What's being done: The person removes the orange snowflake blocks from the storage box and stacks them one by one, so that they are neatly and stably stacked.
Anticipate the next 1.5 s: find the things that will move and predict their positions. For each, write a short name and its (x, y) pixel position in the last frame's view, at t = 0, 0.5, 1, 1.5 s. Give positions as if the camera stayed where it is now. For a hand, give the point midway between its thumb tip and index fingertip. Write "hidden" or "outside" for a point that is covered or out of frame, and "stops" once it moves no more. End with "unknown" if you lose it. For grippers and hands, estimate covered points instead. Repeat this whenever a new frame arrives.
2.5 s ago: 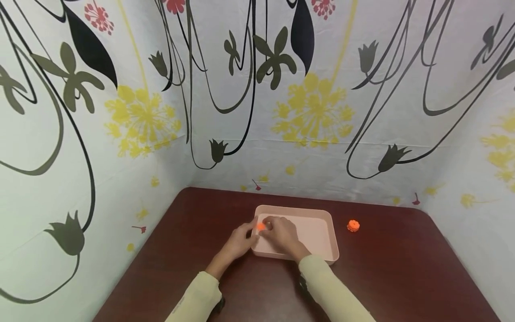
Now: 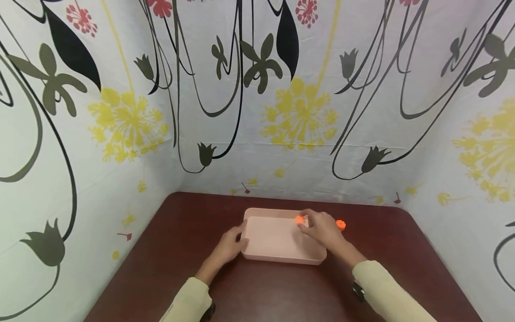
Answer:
orange snowflake block: (299, 219) (326, 218) (339, 220) (340, 223)
right hand: (303, 222) (331, 219) (345, 222) (346, 224)

